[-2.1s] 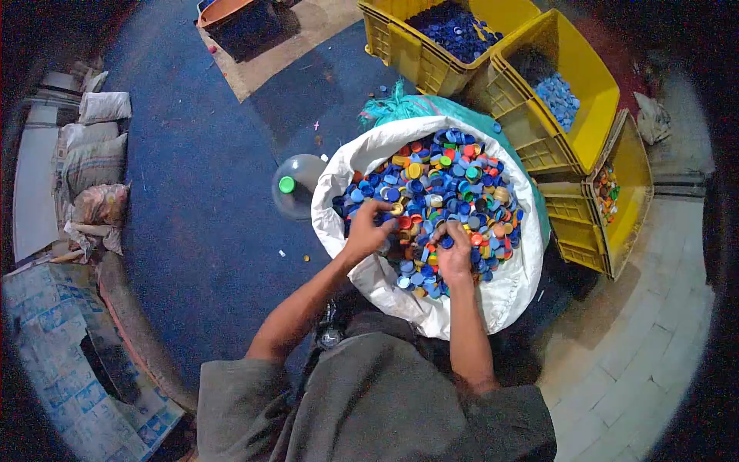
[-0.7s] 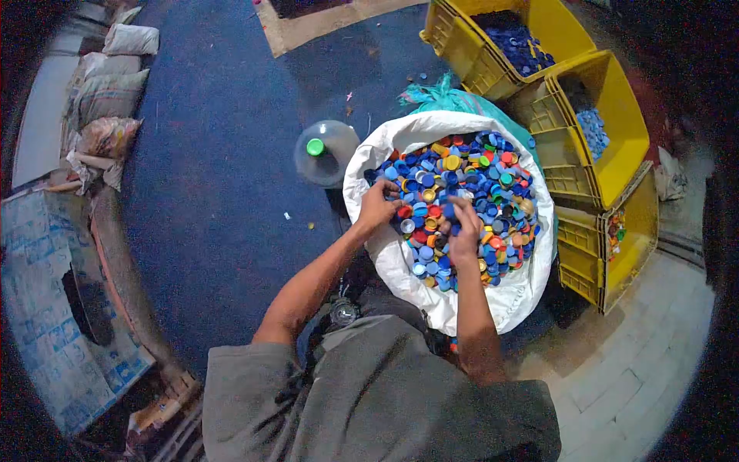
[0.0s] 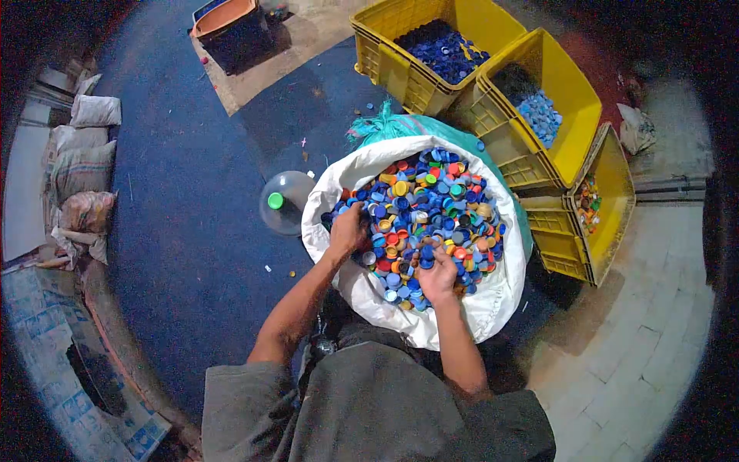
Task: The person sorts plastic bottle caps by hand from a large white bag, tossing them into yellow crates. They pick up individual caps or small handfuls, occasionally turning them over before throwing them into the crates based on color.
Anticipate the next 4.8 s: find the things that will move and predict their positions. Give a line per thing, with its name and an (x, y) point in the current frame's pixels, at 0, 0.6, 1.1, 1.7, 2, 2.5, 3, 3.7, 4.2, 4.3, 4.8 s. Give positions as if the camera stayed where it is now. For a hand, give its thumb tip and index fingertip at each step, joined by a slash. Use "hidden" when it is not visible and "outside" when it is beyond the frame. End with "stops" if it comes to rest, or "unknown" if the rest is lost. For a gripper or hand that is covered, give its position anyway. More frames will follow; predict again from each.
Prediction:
handful of dark blue bottle caps: (426, 256) (432, 246) (481, 121) hidden hidden hidden hidden hidden hidden hidden hidden
handful of dark blue bottle caps: (363, 223) (378, 221) (449, 105) hidden hidden hidden hidden hidden hidden hidden hidden
handful of dark blue bottle caps: hidden hidden hidden hidden hidden hidden hidden hidden (436, 233) (452, 249) (448, 259)
left hand: (365, 222)/(362, 204) (378, 215)/(388, 209) (434, 88)/(449, 95) (368, 198)/(361, 187) (376, 222)/(364, 209) (391, 212)/(374, 204) (388, 208)/(377, 203) (362, 206)/(361, 212) (394, 203)/(381, 188) (399, 202)/(384, 187) (402, 198)/(391, 183)
right hand: (437, 251)/(427, 240) (445, 247)/(437, 232) (499, 140)/(491, 132) (449, 223)/(455, 217) (417, 256)/(424, 247) (421, 255)/(429, 245) (418, 251)/(424, 241) (401, 219)/(412, 209) (446, 230)/(450, 217) (464, 240)/(459, 230) (458, 234)/(452, 240)

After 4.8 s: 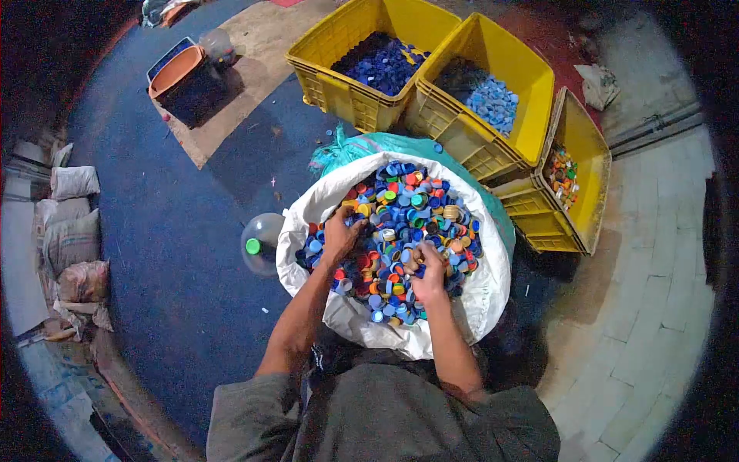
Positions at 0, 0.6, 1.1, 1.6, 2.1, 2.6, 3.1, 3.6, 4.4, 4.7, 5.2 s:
handful of dark blue bottle caps: hidden (320, 264) (335, 245) (345, 240) (359, 265) (373, 265) (367, 253) hidden hidden hidden hidden
handful of dark blue bottle caps: (419, 270) (406, 245) (395, 225) (408, 267) (410, 259) (413, 256) (412, 252) hidden hidden hidden hidden
green bottle cap: hidden hidden (382, 219) (394, 245) (388, 246) hidden hidden hidden hidden hidden hidden
left hand: (364, 222)/(351, 208) (317, 244)/(324, 250) (347, 248)/(340, 236) (352, 244)/(346, 226) (360, 244)/(371, 247) (383, 241)/(388, 252) (362, 230)/(376, 235) (327, 67)/(361, 85) (337, 261)/(329, 255) (337, 268)/(327, 262) (338, 266)/(327, 252)
right hand: (423, 244)/(419, 251) (373, 220)/(388, 206) (382, 225)/(394, 209) (402, 247)/(403, 236) (388, 256)/(401, 237) (397, 253)/(408, 231) (427, 241)/(415, 236) (445, 108)/(424, 97) (389, 258)/(397, 246) (366, 250)/(380, 231) (364, 250)/(378, 232)

